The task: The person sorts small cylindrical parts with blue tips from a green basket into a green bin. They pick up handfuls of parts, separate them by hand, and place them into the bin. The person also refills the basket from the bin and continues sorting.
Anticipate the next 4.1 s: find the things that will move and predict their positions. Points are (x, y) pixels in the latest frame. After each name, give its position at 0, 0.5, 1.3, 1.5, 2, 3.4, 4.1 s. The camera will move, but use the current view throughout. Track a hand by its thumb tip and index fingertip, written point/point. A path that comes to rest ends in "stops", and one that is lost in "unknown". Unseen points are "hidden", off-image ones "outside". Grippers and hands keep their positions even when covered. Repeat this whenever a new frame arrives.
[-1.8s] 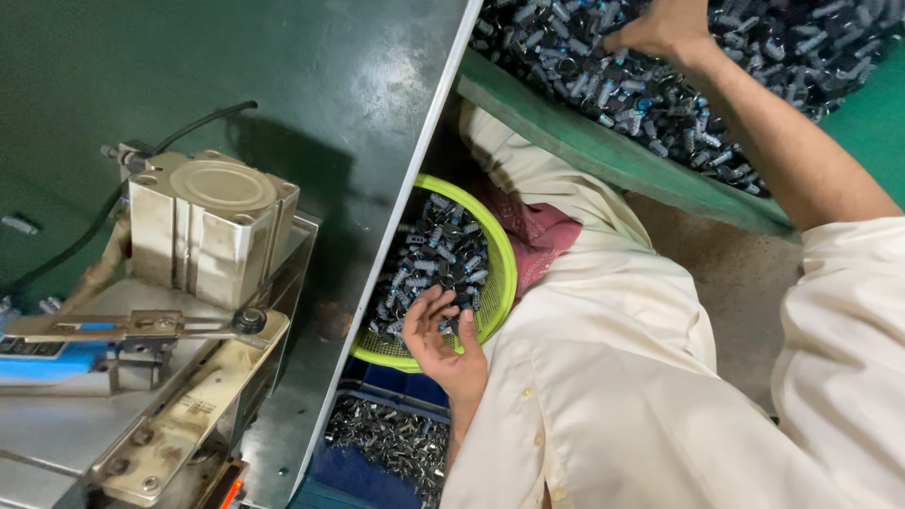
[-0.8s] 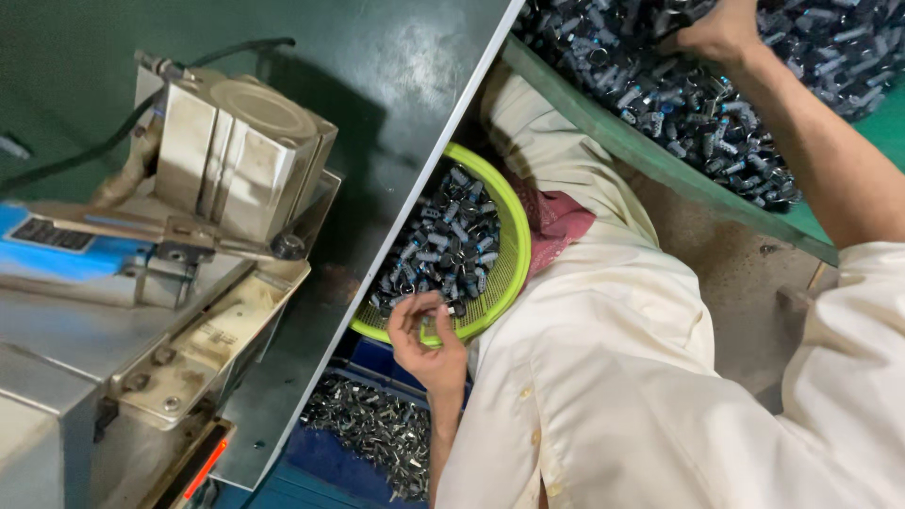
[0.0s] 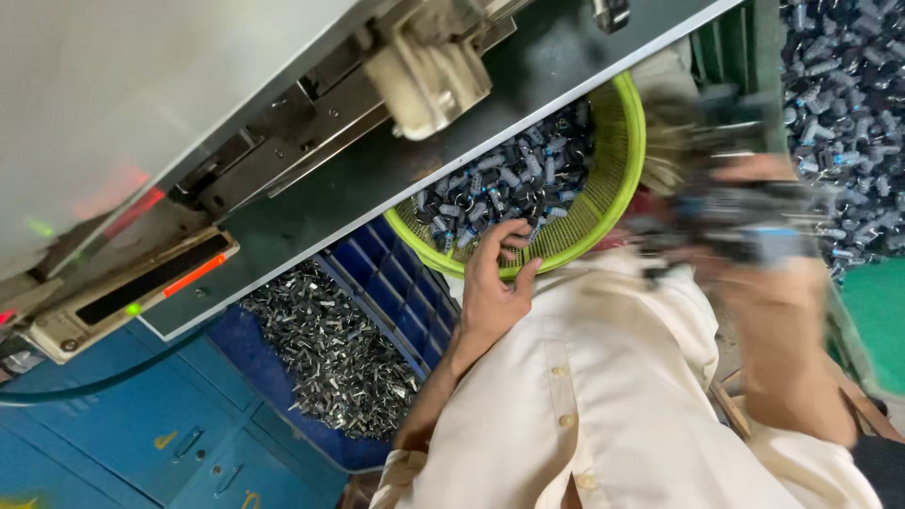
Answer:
handful of blue-tipped parts: (738, 212) (552, 195) hidden hidden hidden hidden hidden
handful of blue-tipped parts: hidden hidden hidden hidden (811, 145) outside (524, 197)
left hand: (537, 264)/(522, 221) (529, 251)/(528, 216) (523, 239)/(526, 220) (522, 239)/(525, 217) (519, 239)/(524, 218) (496, 235)/(500, 223) (538, 267)/(488, 200)
right hand: (675, 240)/(705, 169) (584, 226)/(606, 169) (765, 217)/(748, 114) (764, 219)/(769, 108) (760, 218)/(777, 110) (853, 223)/(876, 193) (542, 268)/(565, 169)

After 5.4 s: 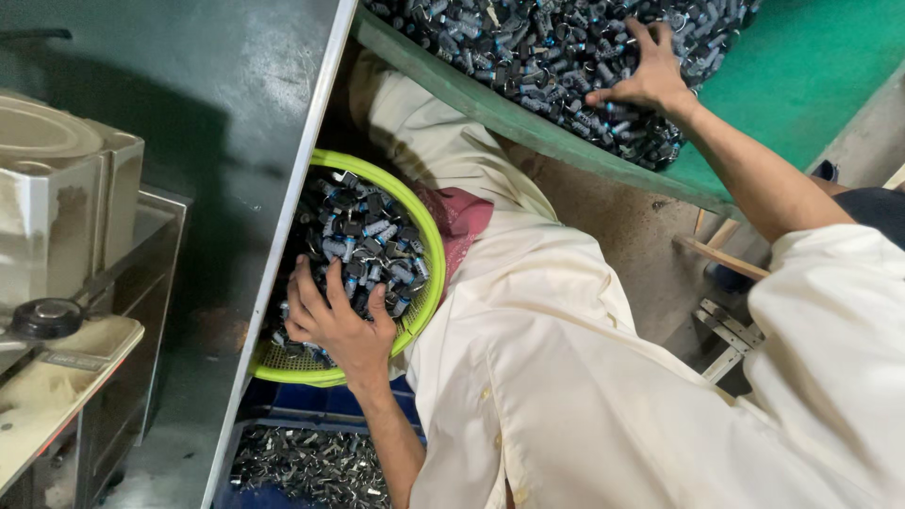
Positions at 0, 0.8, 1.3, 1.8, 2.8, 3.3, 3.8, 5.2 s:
handful of blue-tipped parts: (622, 68) (631, 63) (667, 56) (737, 47) hidden hidden hidden hidden
handful of blue-tipped parts: hidden hidden hidden hidden hidden (659, 24) (402, 313) hidden
left hand: (379, 282)/(335, 259) (380, 280)/(336, 257) (380, 280)/(337, 258) (381, 279)/(340, 257) (383, 302)/(326, 284) (383, 305)/(341, 291) (395, 336)/(345, 309) (360, 361)/(340, 365)
right hand: (580, 105)/(627, 6) (590, 95)/(625, 27) (626, 79)/(645, 31) (758, 11)/(777, 7) (561, 57)/(584, 18) (655, 23)/outside (461, 335)/(391, 271) (377, 270)/(378, 240)

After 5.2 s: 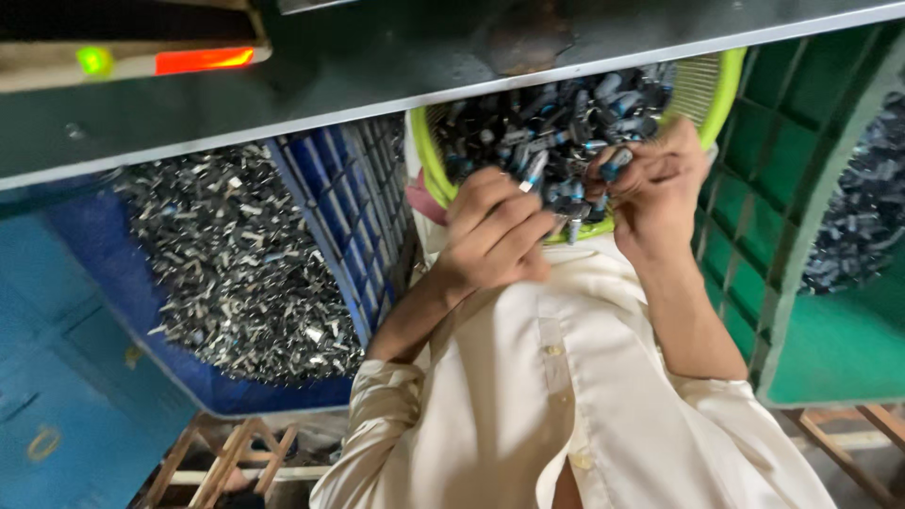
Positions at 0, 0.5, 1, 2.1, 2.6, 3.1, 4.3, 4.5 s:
grey blue-tipped cylindrical part: (615, 164) outside hidden hidden hidden hidden hidden hidden
grey blue-tipped cylindrical part: hidden hidden hidden hidden hidden hidden (603, 117) outside
left hand: (537, 220)/(544, 206) (485, 182)/(481, 191) (480, 198)/(469, 209) (482, 210)/(493, 196) (476, 225)/(466, 226) (450, 225)/(468, 243) (487, 184)/(482, 162) (487, 190)/(481, 170)
right hand: (603, 173)/(641, 156) outside (579, 60)/(572, 26) (557, 143)/(594, 129) outside unknown

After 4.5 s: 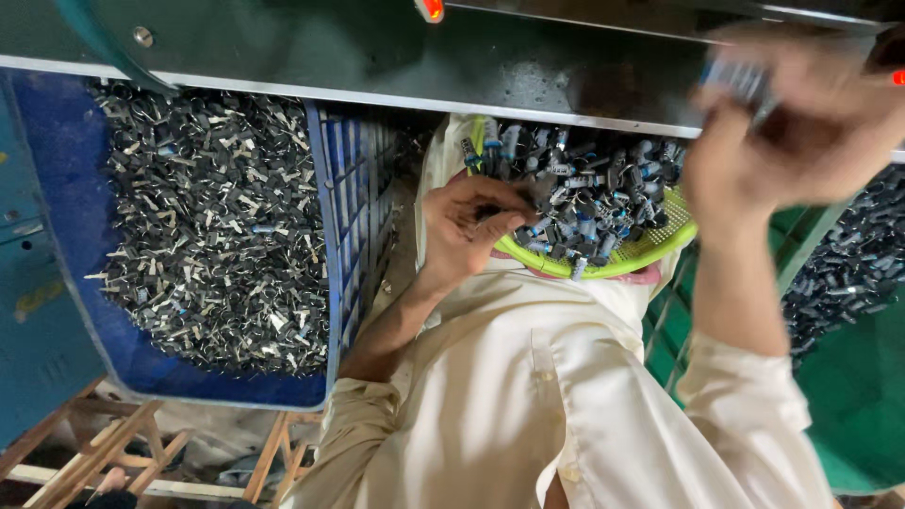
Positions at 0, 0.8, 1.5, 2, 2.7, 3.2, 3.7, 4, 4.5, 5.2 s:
grey blue-tipped cylindrical part: hidden (534, 199) (554, 207) hidden hidden hidden hidden hidden hidden hidden
grey blue-tipped cylindrical part: hidden hidden hidden hidden (554, 214) (559, 221) (572, 228) (544, 255) (539, 270) (627, 210)
left hand: (520, 214)/(519, 196) (523, 214)/(511, 184) (534, 211)/(527, 202) (518, 236)/(519, 229) (516, 268)/(514, 254) (530, 232)/(527, 215) (528, 253)/(519, 237) (544, 261)/(541, 239) (530, 254)/(518, 268) (512, 248)/(502, 236)
right hand: (755, 77)/(808, 63) (564, 181)/(553, 185) (553, 190)/(605, 191) (733, 13)/(771, 4) (544, 213)/(555, 195) (569, 215)/(599, 214) (569, 224)/(598, 211) (543, 265)/(576, 237) (544, 258)/(557, 257) (628, 219)/(640, 203)

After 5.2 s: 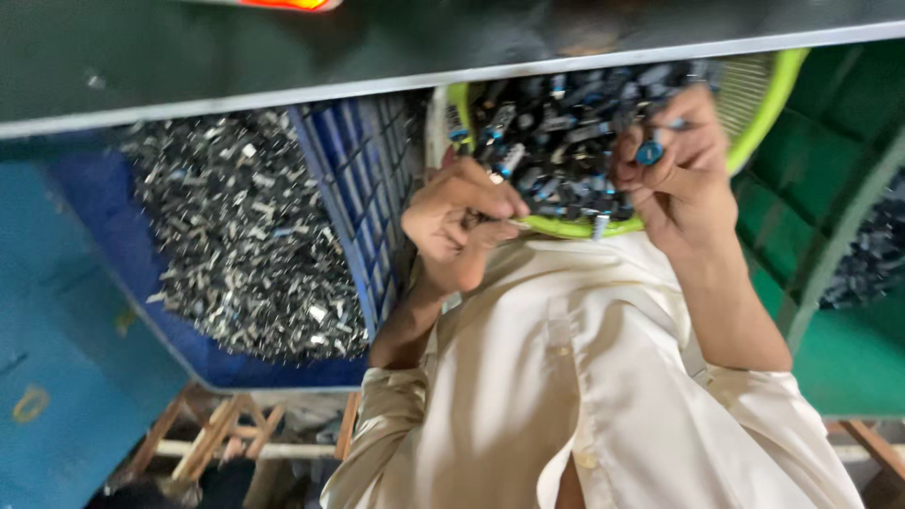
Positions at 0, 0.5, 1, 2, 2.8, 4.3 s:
grey blue-tipped cylindrical part: (652, 147) (676, 146) outside hidden hidden hidden
left hand: (515, 219)/(500, 210) (515, 213)/(505, 203) (522, 203)/(510, 196) (544, 195)/(539, 186) (532, 191)/(534, 177) (499, 257)/(507, 253)
right hand: (652, 158)/(668, 134) (692, 146)/(712, 142) outside outside (578, 173)/(595, 159) (641, 54)/(670, 5)

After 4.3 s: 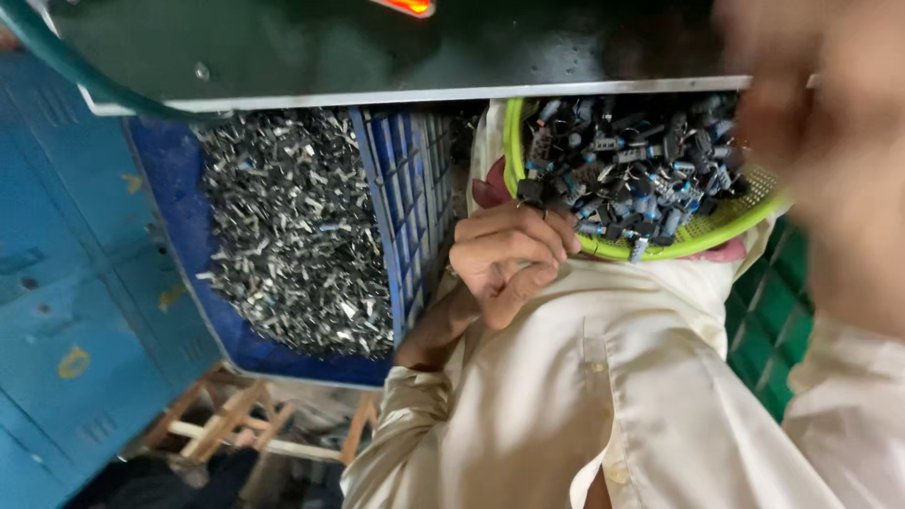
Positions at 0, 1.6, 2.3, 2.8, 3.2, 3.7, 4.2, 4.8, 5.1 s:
grey blue-tipped cylindrical part: hidden hidden (593, 178) (681, 124) hidden hidden hidden hidden hidden
grey blue-tipped cylindrical part: hidden hidden hidden hidden hidden hidden hidden (610, 91) (632, 48)
left hand: (547, 264)/(554, 261) (521, 209)/(518, 205) (549, 200)/(560, 185) (336, 244)/(321, 226) (375, 351)/(358, 367) (421, 368)/(394, 386) (606, 216)/(591, 203) (606, 107)/(593, 100) (607, 76)/(606, 60)
right hand: (709, 82)/(743, 37) outside (608, 175)/(635, 168) (591, 146)/(620, 138) (445, 482)/(441, 506) (397, 342)/(389, 349) (640, 149)/(643, 144) (608, 113)/(621, 63) (621, 93)/(640, 63)

